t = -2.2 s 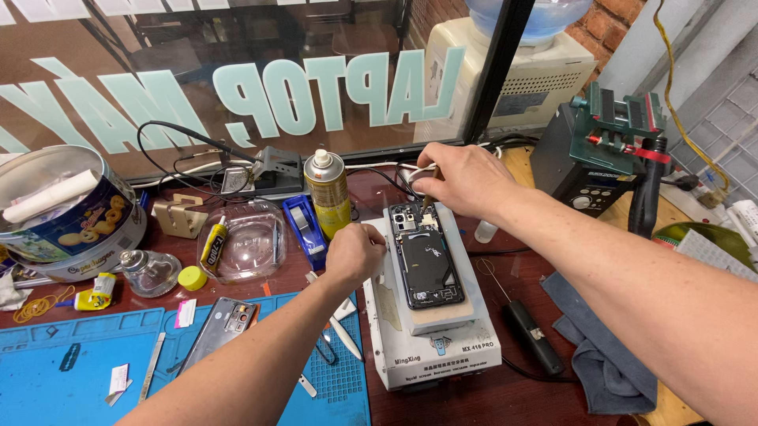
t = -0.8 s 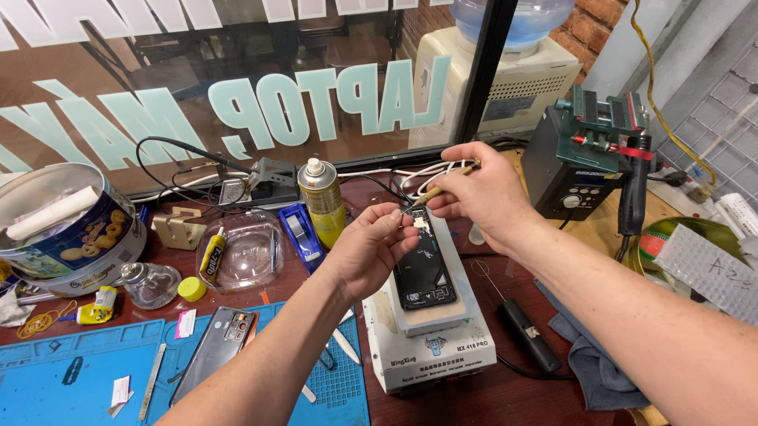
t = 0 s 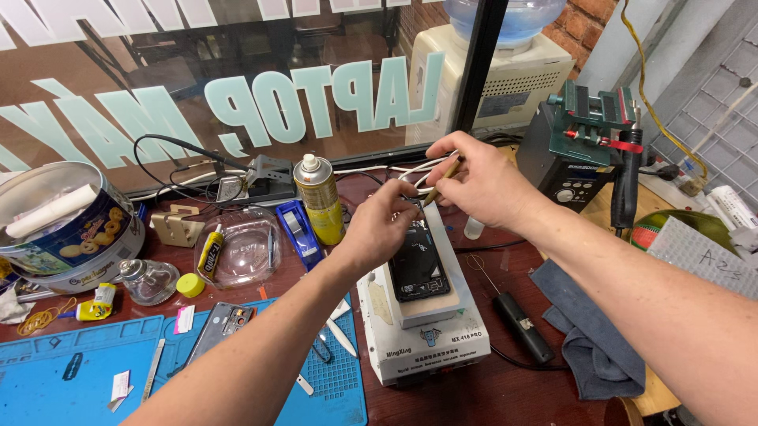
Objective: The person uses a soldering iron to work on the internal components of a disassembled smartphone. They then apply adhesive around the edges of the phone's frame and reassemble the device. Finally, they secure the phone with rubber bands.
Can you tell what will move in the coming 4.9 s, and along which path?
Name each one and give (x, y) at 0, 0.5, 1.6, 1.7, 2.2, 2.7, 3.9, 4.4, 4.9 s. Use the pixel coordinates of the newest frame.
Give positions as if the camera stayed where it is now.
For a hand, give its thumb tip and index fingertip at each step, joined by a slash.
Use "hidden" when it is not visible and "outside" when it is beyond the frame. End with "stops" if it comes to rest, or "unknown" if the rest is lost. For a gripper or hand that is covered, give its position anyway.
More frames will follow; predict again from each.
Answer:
brass precision screwdriver: (443, 181) (438, 196) (430, 191) (432, 189) (431, 190) (424, 184) (460, 209) (472, 210) (444, 220)
left hand: (408, 215)/(409, 198) (396, 238)/(424, 211) (409, 270)/(411, 260) (411, 270)/(414, 260) (410, 270)/(414, 255) (372, 251)/(374, 241) (387, 234)/(388, 223) (403, 239)/(407, 220) (412, 254)/(410, 231)
right hand: (438, 181)/(432, 160) (439, 198)/(420, 176) (422, 198)/(422, 176) (427, 192)/(422, 178) (429, 195)/(424, 177) (421, 195)/(425, 138) (460, 204)/(471, 171) (475, 205)/(482, 166) (443, 221)/(436, 185)

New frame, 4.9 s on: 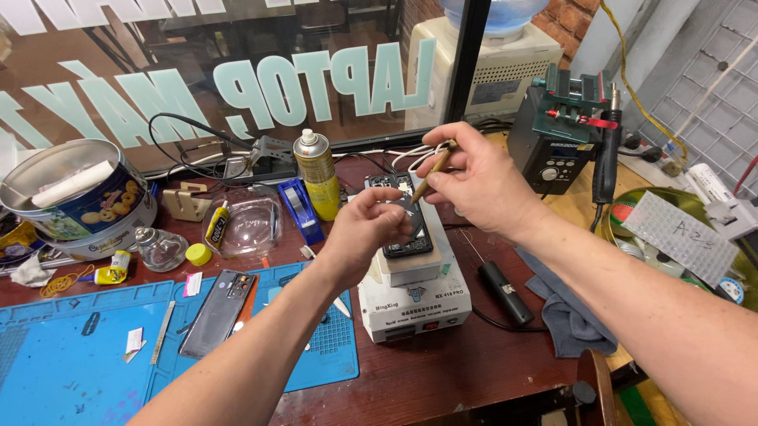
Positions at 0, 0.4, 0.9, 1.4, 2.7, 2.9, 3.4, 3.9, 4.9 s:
brass precision screwdriver: (431, 174) (425, 196) (425, 202) (419, 206) (425, 193) (442, 175) (435, 168) (447, 171) (439, 197)
left hand: (404, 212)/(404, 194) (389, 248)/(416, 204) (391, 244)/(413, 206) (406, 247)/(416, 211) (362, 208)/(360, 211) (364, 200)/(361, 200) (385, 197)/(390, 193) (391, 200)/(395, 195) (402, 242)/(432, 199)
right hand: (429, 174)/(424, 142) (424, 202)/(415, 176) (415, 212)/(427, 192) (418, 218)/(419, 201) (417, 194)/(413, 160) (436, 172)/(445, 143) (432, 161)/(443, 134) (442, 163)/(452, 137) (436, 202)/(432, 174)

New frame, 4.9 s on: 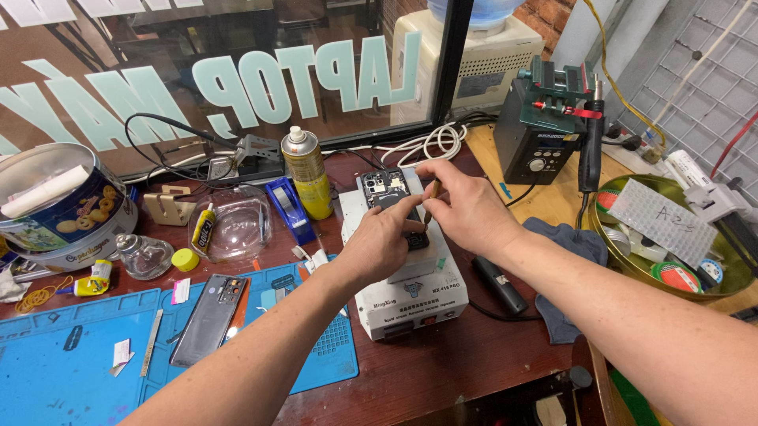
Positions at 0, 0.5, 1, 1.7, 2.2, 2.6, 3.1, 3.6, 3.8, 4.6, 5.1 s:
brass precision screwdriver: (430, 194) (423, 192) (427, 191) (426, 189) (431, 181) (427, 180) (434, 179) (441, 181) (453, 172) (426, 172) (423, 175)
left hand: (394, 241)/(422, 196) (419, 248)/(409, 189) (420, 249)/(406, 195) (420, 247)/(409, 198) (349, 216)/(346, 211) (362, 220)/(364, 214) (358, 223)/(361, 220) (359, 216)/(360, 215) (347, 216)/(348, 218) (373, 210)/(374, 204) (372, 211)/(371, 206)
right hand: (427, 200)/(421, 171) (414, 198)/(409, 179) (418, 201)/(415, 172) (418, 202)/(412, 171) (423, 188)/(427, 139) (418, 187)/(425, 140) (423, 187)/(431, 142) (429, 190)/(438, 145) (442, 177)/(456, 138) (419, 173)/(432, 137) (416, 176)/(428, 140)

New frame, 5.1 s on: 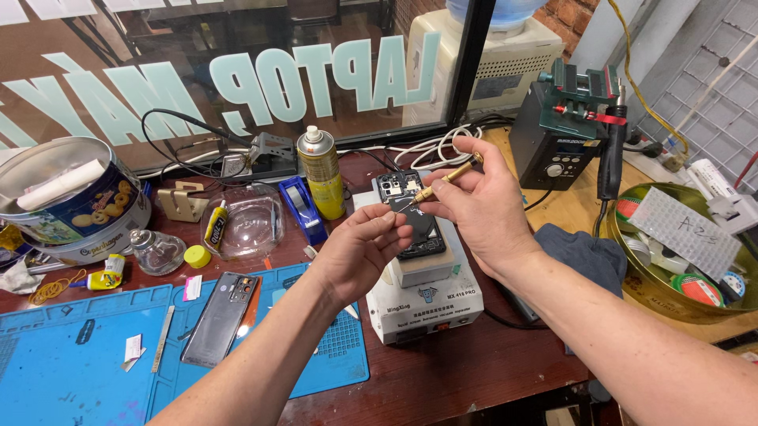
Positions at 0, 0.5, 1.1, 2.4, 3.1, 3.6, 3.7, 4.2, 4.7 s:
brass precision screwdriver: (444, 180) (440, 184) (430, 188) (414, 208) (425, 208) (424, 210) (423, 206) (444, 191) (416, 174)
left hand: (389, 214)/(389, 209) (389, 217)/(390, 213) (401, 227)/(397, 210) (411, 244)/(375, 207) (410, 243)/(373, 203) (362, 207)/(367, 201) (370, 206)/(373, 198) (365, 200)/(365, 200) (366, 215)/(372, 223)
right hand: (437, 181)/(450, 144) (433, 187)/(446, 148) (423, 192)/(423, 156) (407, 217)/(396, 173) (416, 212)/(414, 183) (419, 216)/(411, 177) (419, 216)/(411, 178) (435, 193)/(442, 161) (411, 171)/(422, 132)

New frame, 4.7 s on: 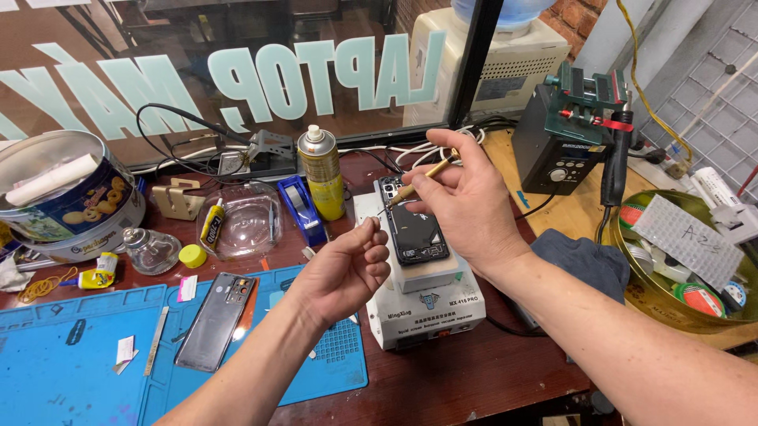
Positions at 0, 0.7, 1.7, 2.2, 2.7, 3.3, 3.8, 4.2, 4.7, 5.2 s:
brass precision screwdriver: (420, 179) (418, 193) (413, 215) (411, 217) (408, 218) (413, 220) (406, 218) (441, 200) (482, 189) (475, 195)
left hand: (367, 220)/(374, 228) (385, 231)/(388, 241) (395, 255)/(403, 249) (396, 265)/(398, 238) (403, 263)/(384, 226) (404, 265)/(382, 226) (401, 255)/(379, 228) (372, 221)/(373, 215) (374, 218)/(375, 216) (368, 224)/(370, 223)
right hand: (416, 176)/(428, 136) (414, 198)/(403, 163) (410, 223)/(396, 187) (398, 235)/(400, 195) (399, 220)/(387, 190) (402, 218)/(405, 192) (402, 229)/(390, 190) (429, 207)/(433, 168) (471, 190)/(485, 161) (467, 196)/(482, 164)

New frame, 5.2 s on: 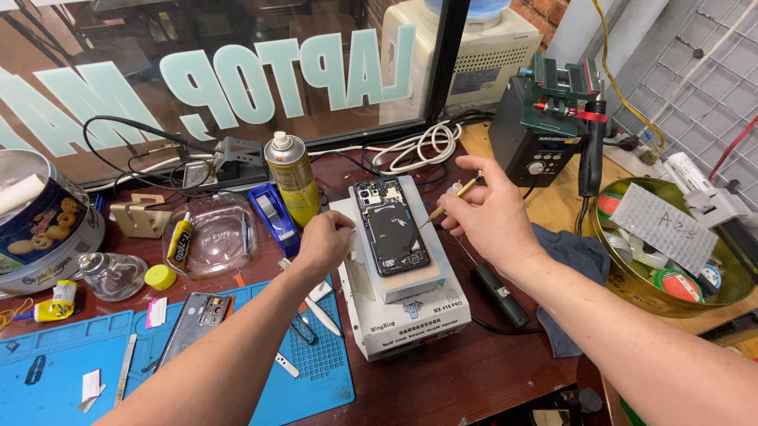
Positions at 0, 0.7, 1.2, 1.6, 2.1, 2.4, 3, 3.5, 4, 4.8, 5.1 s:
left hand: (346, 231)/(349, 229) (353, 227)/(350, 229) (380, 216)/(381, 213) (375, 216)/(380, 206) (377, 220)/(376, 219) (377, 221)/(382, 216) (389, 213)/(388, 215) (390, 218)/(389, 210) (392, 221)/(391, 213) (404, 223)/(401, 217) (410, 250)/(419, 221)
right hand: (444, 200)/(458, 165) (443, 206)/(458, 172) (446, 203)/(462, 171) (449, 200)/(464, 166) (451, 202)/(466, 168) (453, 205)/(467, 170) (457, 197)/(473, 160) (441, 188)/(458, 149) (445, 191)/(460, 155) (453, 195)/(465, 163) (445, 217)/(439, 184)

